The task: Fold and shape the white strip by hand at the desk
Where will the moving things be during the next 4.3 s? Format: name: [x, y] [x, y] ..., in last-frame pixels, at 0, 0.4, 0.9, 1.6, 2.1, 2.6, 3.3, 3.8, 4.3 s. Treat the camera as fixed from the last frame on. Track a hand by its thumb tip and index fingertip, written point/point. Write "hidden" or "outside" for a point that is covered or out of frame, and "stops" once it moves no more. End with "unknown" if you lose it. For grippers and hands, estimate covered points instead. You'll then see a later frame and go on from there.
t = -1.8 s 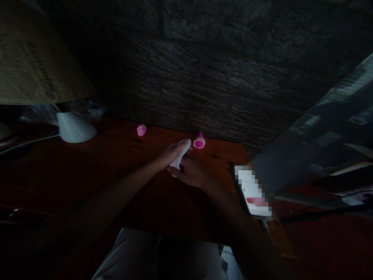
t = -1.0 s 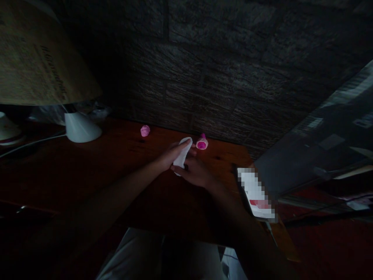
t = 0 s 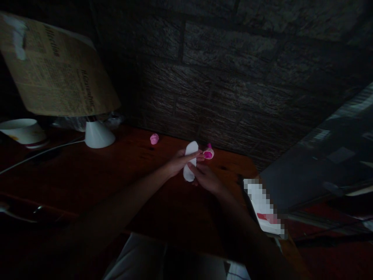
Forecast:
left hand: [201, 153]/[202, 152] [199, 152]/[200, 155] [197, 148]/[200, 153] [194, 142]/[199, 147] [193, 142]/[196, 143] [195, 144]/[197, 147] [196, 147]/[196, 148] [197, 146]/[200, 151] [199, 149]/[200, 154]
right hand: [187, 163]/[188, 176] [187, 163]/[188, 176] [187, 163]/[188, 176] [187, 164]/[188, 177] [187, 164]/[188, 178] [185, 165]/[188, 178] [183, 169]/[186, 180] [183, 170]/[185, 179] [182, 172]/[183, 179]

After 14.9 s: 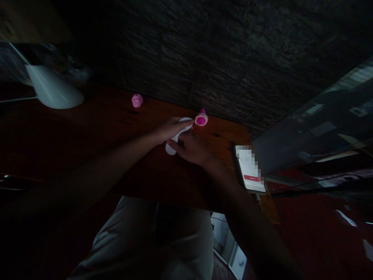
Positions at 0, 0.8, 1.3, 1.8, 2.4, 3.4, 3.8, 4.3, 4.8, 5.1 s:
white oblong strip: [178, 135] [178, 135] [178, 136] [178, 135] [177, 136] [178, 134] [178, 131] [183, 127] stops
left hand: [194, 122]/[193, 128] [194, 122]/[193, 128] [194, 122]/[193, 128] [194, 122]/[193, 129] [194, 122]/[192, 129] [193, 122]/[193, 128] [191, 113]/[194, 120] [191, 119]/[194, 121] [191, 113]/[192, 117] [190, 111]/[193, 117]
right hand: [168, 142]/[174, 147] [168, 142]/[173, 146] [168, 142]/[172, 147] [168, 142]/[173, 147] [167, 142]/[172, 146] [167, 142]/[174, 148] [169, 138]/[174, 147] [175, 128]/[177, 141] stops

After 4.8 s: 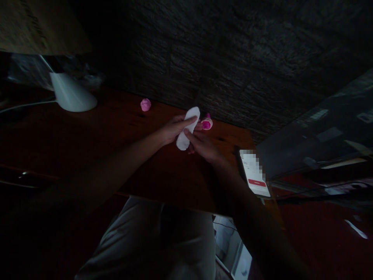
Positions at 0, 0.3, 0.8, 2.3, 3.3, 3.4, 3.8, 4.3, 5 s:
white oblong strip: [188, 128] [188, 130] [188, 132] [187, 134] [186, 137] stops
left hand: [198, 119]/[199, 122] [198, 117]/[200, 123] [198, 115]/[201, 122] [196, 113]/[201, 122] [201, 116]/[203, 130] [201, 116]/[202, 130] [202, 118]/[203, 134] [202, 118]/[203, 133] [193, 107]/[198, 116]
right hand: [184, 130]/[185, 145] [183, 133]/[185, 146] [181, 133]/[185, 147] [183, 132]/[185, 148] [179, 137]/[181, 149] stops

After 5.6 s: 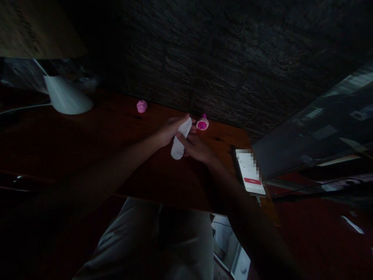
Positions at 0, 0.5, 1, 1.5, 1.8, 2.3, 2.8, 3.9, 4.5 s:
left hand: [191, 111]/[196, 120] [191, 112]/[196, 119] [191, 112]/[196, 124] [195, 118]/[195, 129] [196, 119]/[196, 129] [197, 119]/[197, 130] [197, 121]/[197, 131] [199, 126]/[197, 135] [199, 126]/[197, 135]
right hand: [175, 133]/[177, 146] [175, 134]/[178, 146] [176, 133]/[178, 148] [174, 136]/[178, 147] [175, 136]/[178, 147] [174, 137]/[178, 146] [173, 138]/[179, 147] [170, 146]/[176, 150] [168, 145]/[175, 149]

